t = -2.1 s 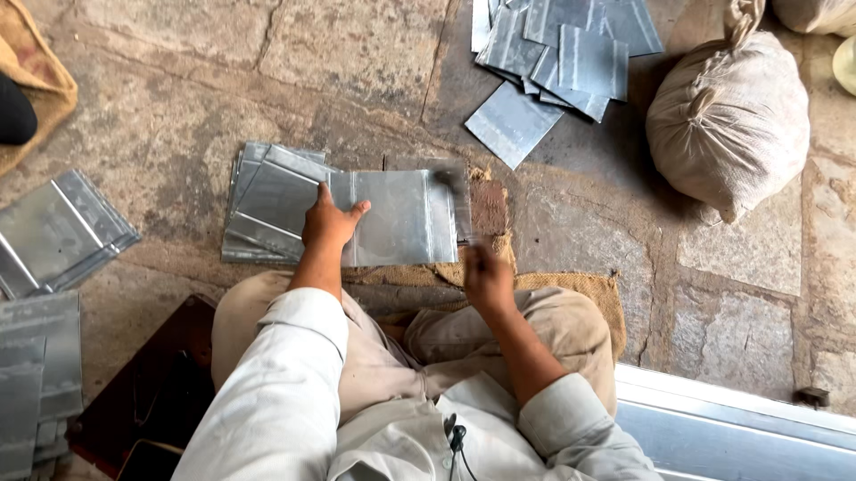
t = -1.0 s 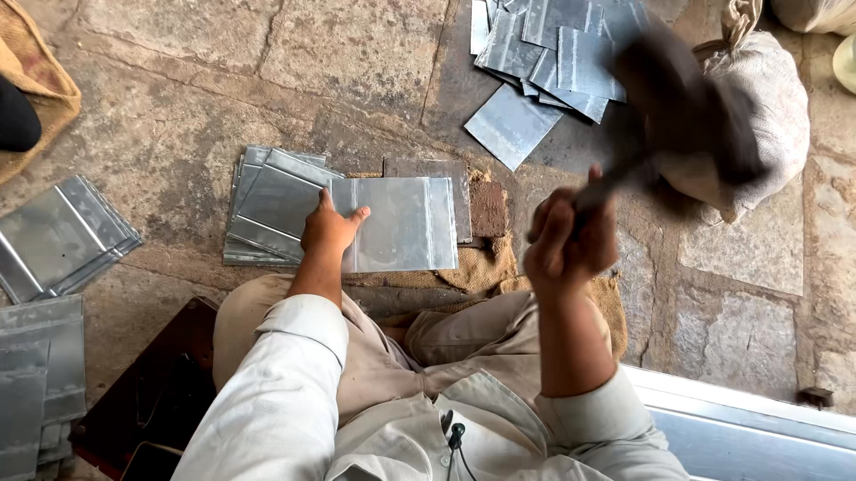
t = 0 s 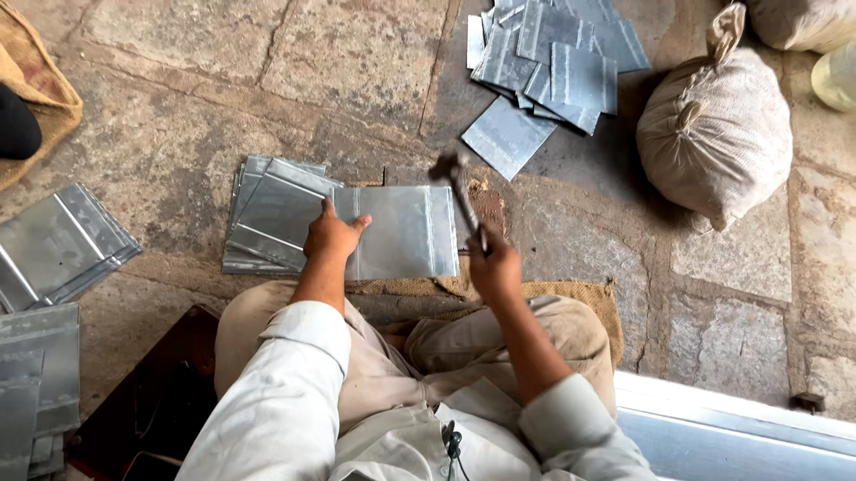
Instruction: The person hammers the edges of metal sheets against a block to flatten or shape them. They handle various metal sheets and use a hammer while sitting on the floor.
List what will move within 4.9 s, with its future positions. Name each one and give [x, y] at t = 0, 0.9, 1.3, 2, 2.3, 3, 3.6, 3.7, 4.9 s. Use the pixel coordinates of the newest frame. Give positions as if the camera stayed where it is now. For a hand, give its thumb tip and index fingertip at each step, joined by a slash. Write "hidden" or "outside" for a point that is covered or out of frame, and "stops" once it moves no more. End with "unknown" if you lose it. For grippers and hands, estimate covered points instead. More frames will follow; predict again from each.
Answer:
ball-peen hammer: [464, 204] [457, 195] [481, 193] [470, 200] [451, 225] [496, 217] [484, 210] [462, 228] [485, 240]
galvanized metal sheet: [395, 232] [392, 231] [392, 226] [389, 222] [386, 222] [379, 214] [371, 214] [370, 214] [386, 222]
left hand: [370, 219]/[322, 196] [367, 219]/[321, 200] [367, 212]/[320, 198] [362, 207]/[321, 196] [360, 206]/[320, 199] [346, 201]/[315, 202] [340, 205]/[311, 208] [340, 205]/[309, 207] [347, 195]/[349, 187]
right hand: [472, 239]/[479, 226] [460, 230]/[461, 228] [479, 231]/[492, 207] [479, 240]/[487, 224] [466, 257]/[466, 250] [499, 258]/[509, 241] [485, 248]/[496, 230] [476, 254]/[482, 237] [469, 266]/[478, 263]

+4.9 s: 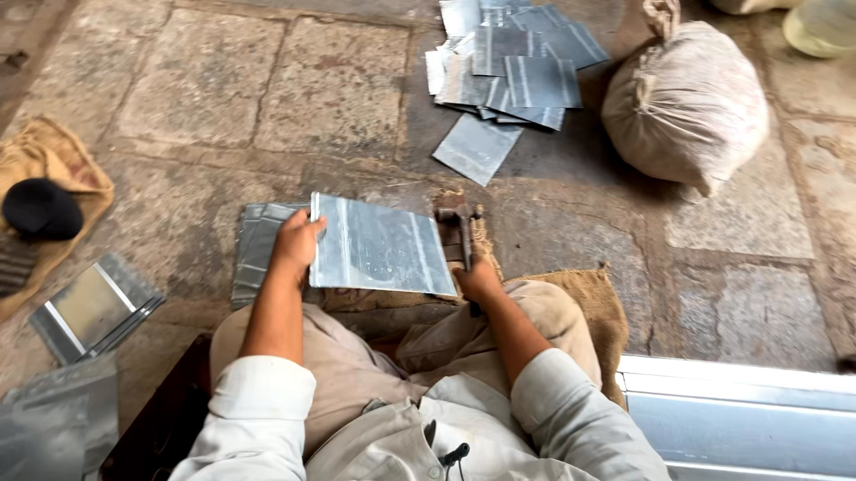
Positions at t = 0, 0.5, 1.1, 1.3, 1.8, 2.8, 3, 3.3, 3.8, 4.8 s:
ball-peen hammer: [465, 243] [464, 239] [467, 262] [467, 254] [465, 246] [462, 244] [463, 245] [461, 245] [459, 249] [459, 272]
galvanized metal sheet: [380, 244] [534, 40] [422, 89] stops
left hand: [324, 219]/[327, 213] [445, 162]/[448, 153] [278, 256]/[273, 252] [300, 256]/[290, 255] [298, 256]/[290, 256] [299, 257]/[291, 256] [300, 256]/[291, 256] [299, 256]/[290, 256] [308, 260]/[296, 258] [304, 258]/[285, 244]
right hand: [454, 269]/[465, 266] [451, 274]/[467, 264] [455, 279]/[473, 268] [450, 273]/[461, 269] [452, 268]/[463, 267] [451, 267]/[462, 267] [450, 269]/[462, 269] [448, 269]/[461, 270] [449, 262]/[451, 261] [446, 290]/[459, 294]

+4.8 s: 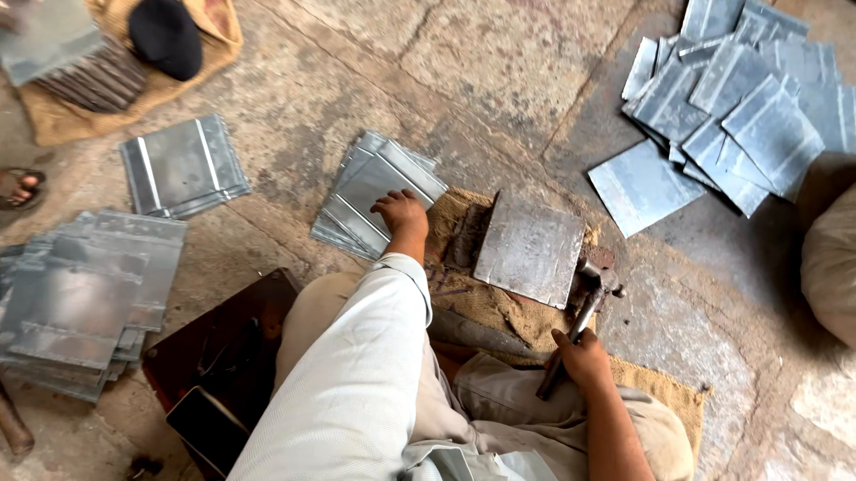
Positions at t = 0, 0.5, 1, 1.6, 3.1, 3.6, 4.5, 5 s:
ball-peen hammer: [579, 318] [582, 308] [581, 307] [590, 309] [613, 327] [617, 327] [727, 346] [607, 329]
ridged galvanized metal sheet: [384, 195] [384, 195] [388, 191] [432, 180] [531, 268] [519, 252] [497, 223] [497, 223]
left hand: [415, 213]/[401, 188] [407, 210]/[396, 196] [407, 210]/[404, 212] [394, 173]/[395, 167] [477, 256]/[444, 225] [470, 236]/[455, 225] [461, 209]/[431, 211] [467, 215]/[429, 215]
right hand: [555, 330]/[565, 339] [552, 330]/[566, 337] [552, 327]/[563, 335] [568, 332]/[570, 335] [594, 341]/[595, 342] [598, 336]/[599, 337] [677, 360]/[671, 365] [581, 345]/[584, 342]

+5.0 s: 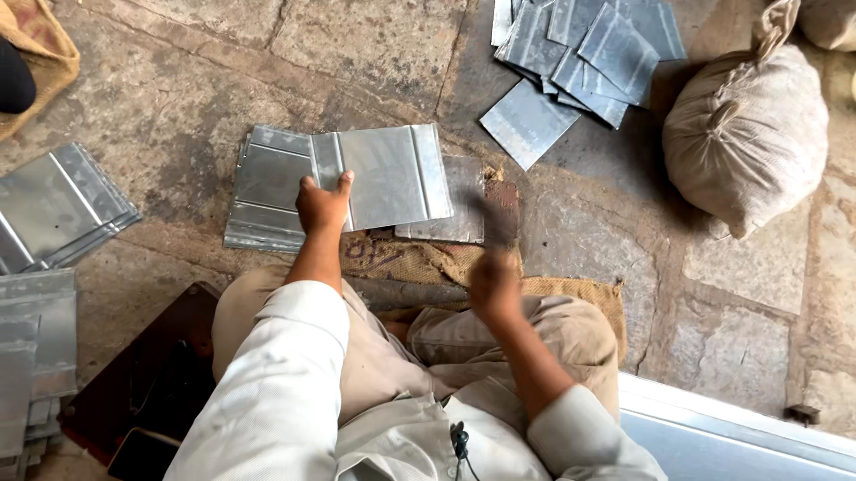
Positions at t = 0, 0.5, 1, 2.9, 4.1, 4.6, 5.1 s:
ball-peen hammer: [496, 244] [624, 287] [479, 234] [807, 405] [471, 248] [617, 328] [639, 227]
ridged galvanized metal sheet: [383, 176] [384, 174] [382, 176] [389, 183] [392, 184] [396, 188] [398, 190]
left hand: [352, 176]/[314, 185] [355, 173]/[317, 182] [353, 174]/[318, 184] [354, 180]/[321, 189] [352, 177]/[327, 187] [361, 180]/[329, 188] [369, 186]/[333, 195]
right hand: [479, 264]/[481, 262] [568, 291]/[551, 266] [480, 250]/[473, 268] [724, 327]/[747, 338] [477, 277]/[479, 293] [569, 328]/[546, 285] [633, 276]/[587, 267]

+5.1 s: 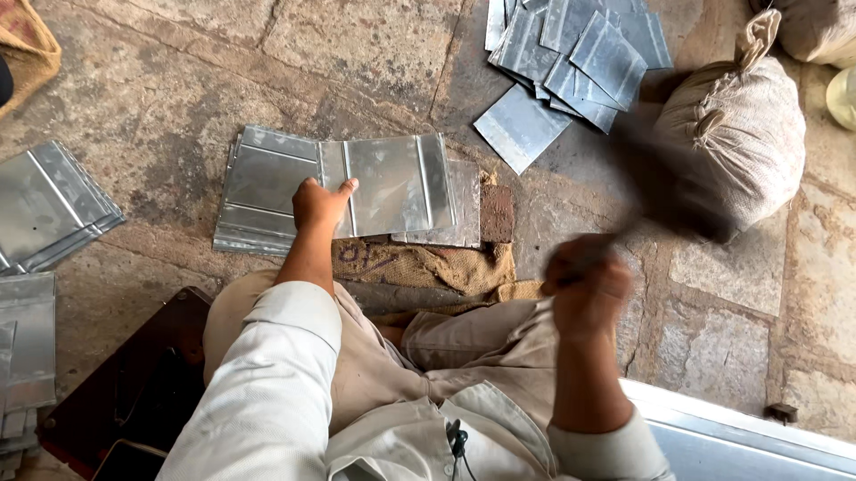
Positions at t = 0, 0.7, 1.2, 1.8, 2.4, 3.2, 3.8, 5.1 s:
ball-peen hammer: [629, 227] [579, 217] [456, 242] [481, 254] [678, 361] [561, 286] [749, 379] [619, 195]
left hand: [356, 181]/[318, 189] [356, 179]/[315, 182] [359, 177]/[316, 177] [366, 180]/[324, 178] [366, 180]/[322, 175] [364, 181]/[323, 177] [365, 181]/[323, 175] [361, 185]/[315, 171]
right hand: [623, 274]/[578, 266] [580, 253]/[540, 271] [476, 264]/[472, 292] [472, 276]/[474, 289] [657, 343]/[600, 305] [542, 280]/[512, 268] [694, 349]/[640, 300] [608, 230]/[570, 238]

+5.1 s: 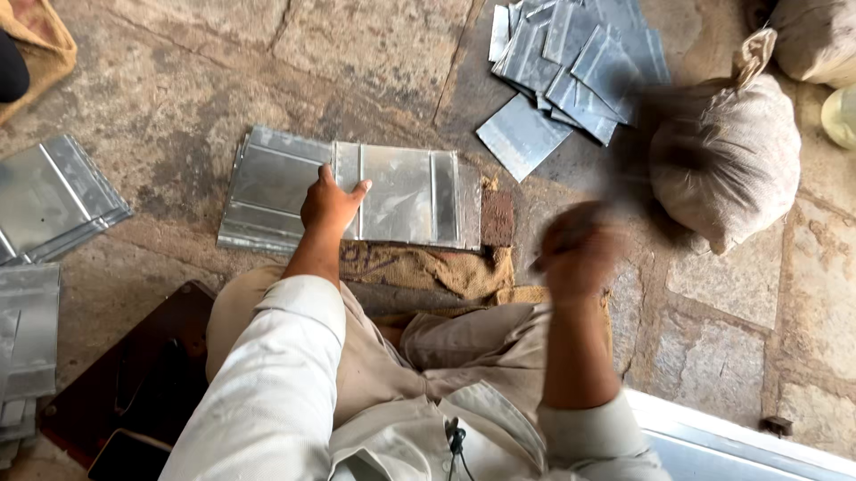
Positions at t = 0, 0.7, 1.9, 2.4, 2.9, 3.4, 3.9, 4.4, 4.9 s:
ball-peen hammer: [622, 194] [550, 175] [473, 215] [752, 289] [518, 180] [482, 208] [751, 245] [529, 174] [477, 199]
left hand: [370, 185]/[325, 170] [370, 188]/[324, 172] [375, 186]/[333, 173] [376, 185]/[332, 170] [374, 183]/[327, 161] [381, 184]/[336, 152] stops
right hand: [611, 228]/[574, 236] [540, 212]/[525, 230] [478, 240]/[471, 260] [729, 295]/[676, 248] [521, 221]/[510, 241] [490, 234]/[477, 258] [687, 261]/[631, 224] [553, 220]/[526, 243] [506, 224]/[500, 231]

